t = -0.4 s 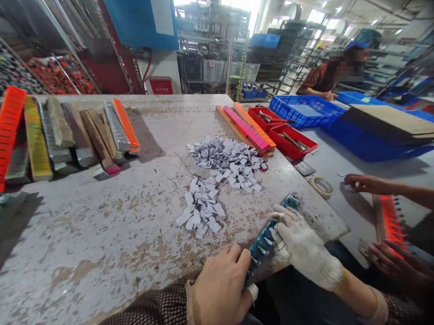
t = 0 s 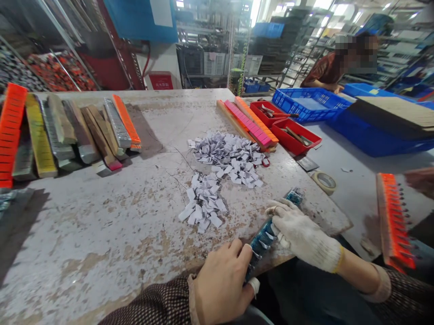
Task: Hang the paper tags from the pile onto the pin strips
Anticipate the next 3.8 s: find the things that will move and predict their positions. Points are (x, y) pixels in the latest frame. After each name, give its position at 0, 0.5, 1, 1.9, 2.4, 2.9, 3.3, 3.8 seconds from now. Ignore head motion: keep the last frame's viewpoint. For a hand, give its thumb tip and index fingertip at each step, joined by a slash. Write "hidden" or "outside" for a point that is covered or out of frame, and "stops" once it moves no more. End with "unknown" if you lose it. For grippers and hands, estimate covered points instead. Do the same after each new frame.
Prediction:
teal patterned pin strip: (255, 253) (252, 272) (251, 270) (243, 291) outside (262, 284) (262, 284) (236, 282)
white paper tag: hidden hidden hidden (223, 209) (267, 248) (291, 294) (285, 281) (275, 234)
left hand: (253, 287)/(251, 264) (253, 289)/(248, 261) (263, 298)/(249, 264) (223, 214)/(223, 219) (270, 261)/(250, 267) (296, 323)/outside (276, 290)/(258, 291) (218, 213)/(217, 209)
right hand: (280, 226)/(272, 226) (280, 225)/(279, 225) (275, 222)/(272, 224) (268, 237)/(263, 227) (271, 247)/(263, 240) (300, 293)/(295, 273) (289, 280)/(280, 272) (279, 231)/(276, 233)

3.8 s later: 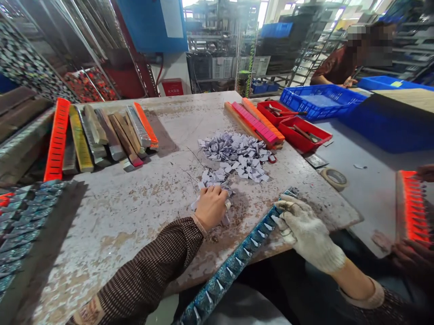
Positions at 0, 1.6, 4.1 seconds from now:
teal patterned pin strip: (241, 255) (265, 230) (265, 230)
left hand: (226, 204)/(225, 200) (288, 260)/(251, 264) (291, 258)/(268, 266)
right hand: (282, 219)/(280, 221) (288, 256)/(278, 243) (284, 247)/(273, 238)

